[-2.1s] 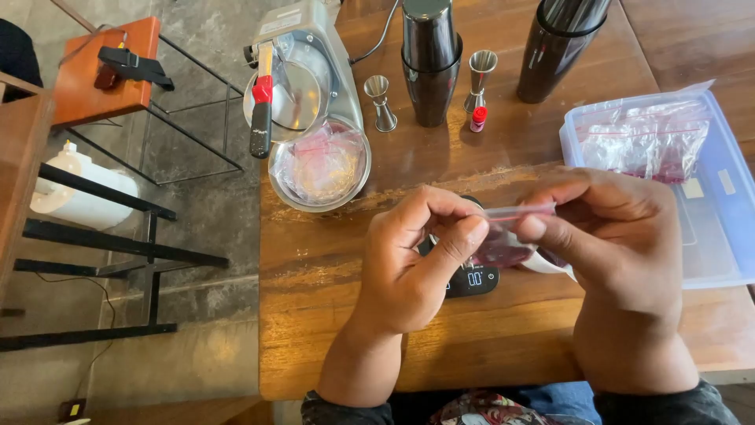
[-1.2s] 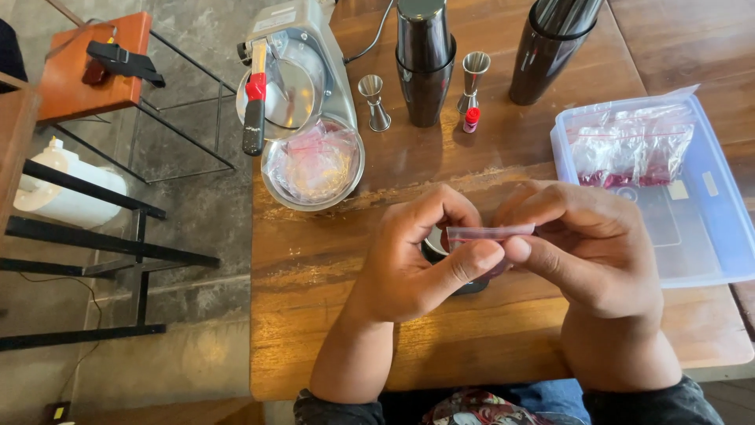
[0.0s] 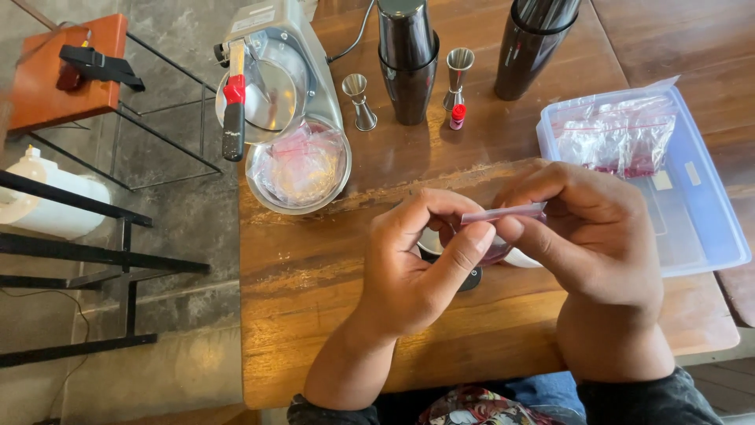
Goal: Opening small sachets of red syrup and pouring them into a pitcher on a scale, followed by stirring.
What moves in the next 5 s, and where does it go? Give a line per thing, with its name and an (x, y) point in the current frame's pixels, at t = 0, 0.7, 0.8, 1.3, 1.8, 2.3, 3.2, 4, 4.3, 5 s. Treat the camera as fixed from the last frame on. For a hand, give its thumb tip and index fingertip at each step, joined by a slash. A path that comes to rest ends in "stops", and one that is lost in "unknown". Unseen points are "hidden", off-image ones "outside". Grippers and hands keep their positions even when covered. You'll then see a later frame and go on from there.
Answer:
small zip sachet of red syrup: (498, 230) (486, 227) (484, 225) (488, 221) (515, 209) (478, 231) (486, 207) (674, 178) (647, 152) (647, 150)
left hand: (484, 226)/(483, 227) (463, 209)/(461, 214) (458, 206)/(461, 208) (458, 209)/(456, 208) (455, 229)/(466, 170) (461, 215)/(463, 201) (464, 208)/(467, 191) (349, 339)/(350, 334) (341, 330)/(351, 314) (336, 334)/(353, 311)
right hand: (501, 224)/(511, 224) (510, 202)/(499, 191) (506, 223)/(489, 185) (491, 261)/(483, 196) (516, 191)/(518, 186) (501, 217)/(490, 191) (490, 200)/(483, 187) (684, 171)/(679, 171) (659, 148)/(651, 139) (660, 120)/(664, 113)

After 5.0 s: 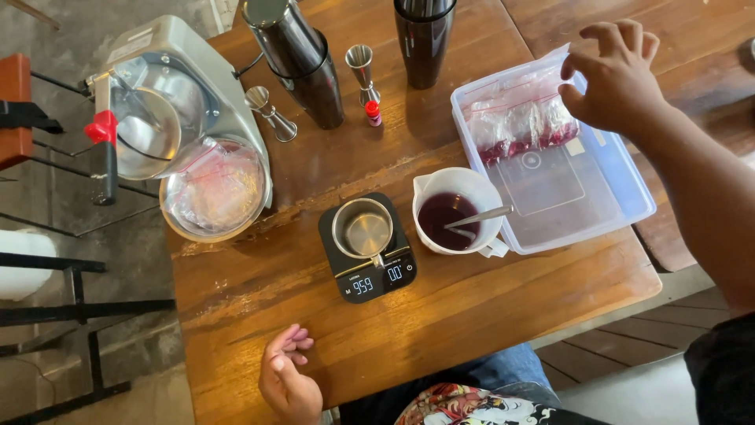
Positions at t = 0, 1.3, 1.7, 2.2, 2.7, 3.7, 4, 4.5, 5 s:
metal spoon: (478, 217) (439, 229) (443, 231) (447, 228) (442, 234) (446, 238) (458, 238) (437, 240) (440, 239)
left hand: (273, 357)/(297, 328) (464, 258)/(452, 252) (461, 267)/(452, 258) (547, 354)/(526, 342) (536, 335)/(546, 333) (542, 358)/(544, 329) (545, 356)/(543, 331) (516, 376)/(505, 334) (404, 340)/(345, 286)
right hand: (564, 87)/(566, 79) (431, 228)/(436, 226) (448, 218)/(443, 220) (443, 212)/(469, 227) (443, 226)/(465, 238) (448, 236)/(432, 232) (470, 231)/(465, 235) (444, 251)/(451, 255) (448, 246)/(446, 253)

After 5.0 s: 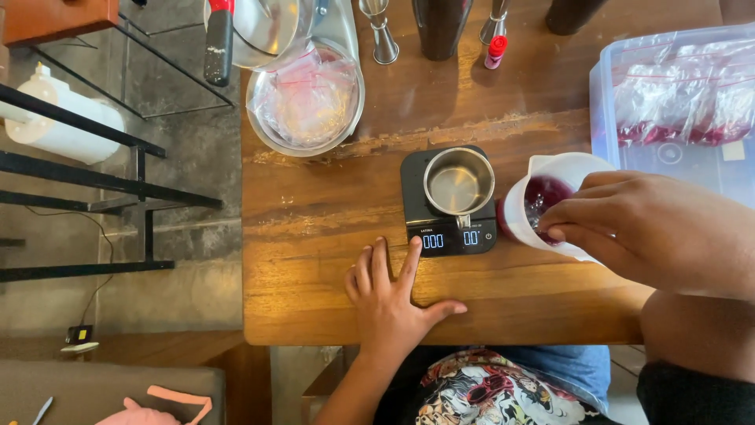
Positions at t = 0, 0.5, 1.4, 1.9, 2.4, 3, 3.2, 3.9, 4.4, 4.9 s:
metal spoon: (539, 220) (556, 208) (541, 221) (540, 205) (544, 202) (541, 198) (540, 216) (556, 191) (553, 191) (547, 191)
left hand: (465, 310)/(416, 239) (464, 305)/(416, 238) (462, 299)/(416, 237) (464, 297)/(417, 238) (599, 363)/(591, 300) (654, 339)/(639, 267) (633, 335)/(605, 277) (634, 328)/(618, 271) (621, 320)/(610, 275) (622, 321)/(622, 281)
right hand: (557, 231)/(545, 237) (579, 205)/(554, 192) (549, 218)/(555, 231) (552, 209)/(542, 201) (554, 200)/(534, 187) (558, 204)/(560, 218) (562, 224)/(573, 244) (577, 195)/(575, 200) (574, 187)/(585, 207) (574, 177)/(572, 187)

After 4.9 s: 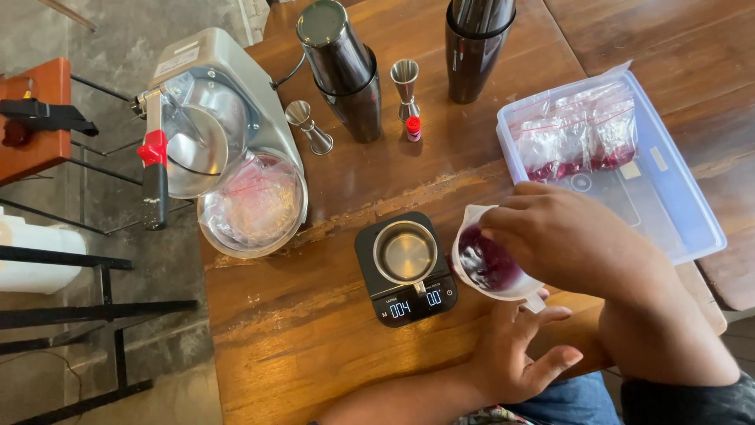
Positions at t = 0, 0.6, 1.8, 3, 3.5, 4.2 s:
metal spoon: (478, 247) (468, 264) (481, 258) (482, 270) (493, 259) (476, 270)
left hand: (575, 356)/(566, 314) (567, 355)/(540, 332) (518, 335)/(536, 314) (548, 363)/(540, 313) (549, 344)/(539, 302) (545, 345)/(528, 313)
right hand: (495, 231)/(498, 239) (465, 257)/(466, 263) (491, 243)/(500, 249) (499, 280)/(495, 283) (522, 269)/(522, 272) (481, 272)/(482, 275)

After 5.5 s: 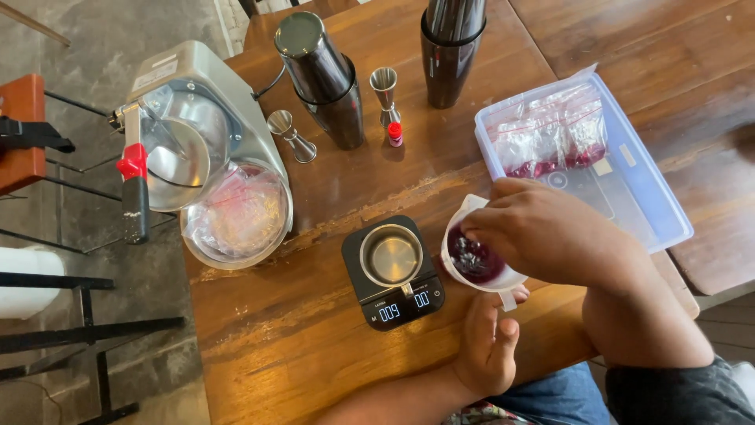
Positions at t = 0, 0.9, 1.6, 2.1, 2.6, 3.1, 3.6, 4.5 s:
metal spoon: (465, 244) (459, 247) (466, 258) (471, 259) (473, 255) (475, 258) (478, 253) (482, 259)
left hand: (505, 324)/(521, 296) (536, 332)/(527, 294) (533, 327)/(526, 297) (530, 336)/(522, 313) (526, 330)/(526, 295) (525, 327)/(528, 292) (526, 327)/(529, 292) (513, 340)/(518, 298)
right hand: (475, 232)/(465, 233) (467, 238)/(475, 247) (484, 268)/(496, 274) (491, 261)/(504, 272) (493, 261)/(505, 269) (504, 270)/(508, 268) (498, 256)/(510, 264) (499, 252)/(510, 261)

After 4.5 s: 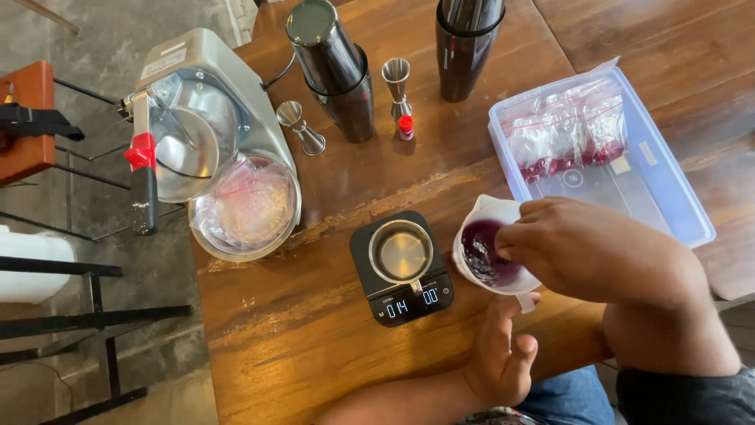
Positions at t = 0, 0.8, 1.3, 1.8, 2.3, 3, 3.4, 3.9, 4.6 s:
metal spoon: (493, 259) (467, 251) (482, 239) (482, 239) (487, 240) (479, 258) (471, 244) (475, 253) (481, 258)
left hand: (525, 343)/(530, 300) (536, 352)/(530, 306) (518, 325)/(532, 300) (535, 341)/(536, 300) (536, 347)/(535, 296) (559, 349)/(540, 288) stops
right hand: (512, 252)/(522, 262) (466, 246)/(467, 246) (491, 238)/(493, 242) (498, 230)/(491, 228) (502, 237)/(497, 235) (485, 258)/(499, 269) (482, 247)/(475, 249) (474, 245)/(469, 250) (487, 261)/(486, 262)

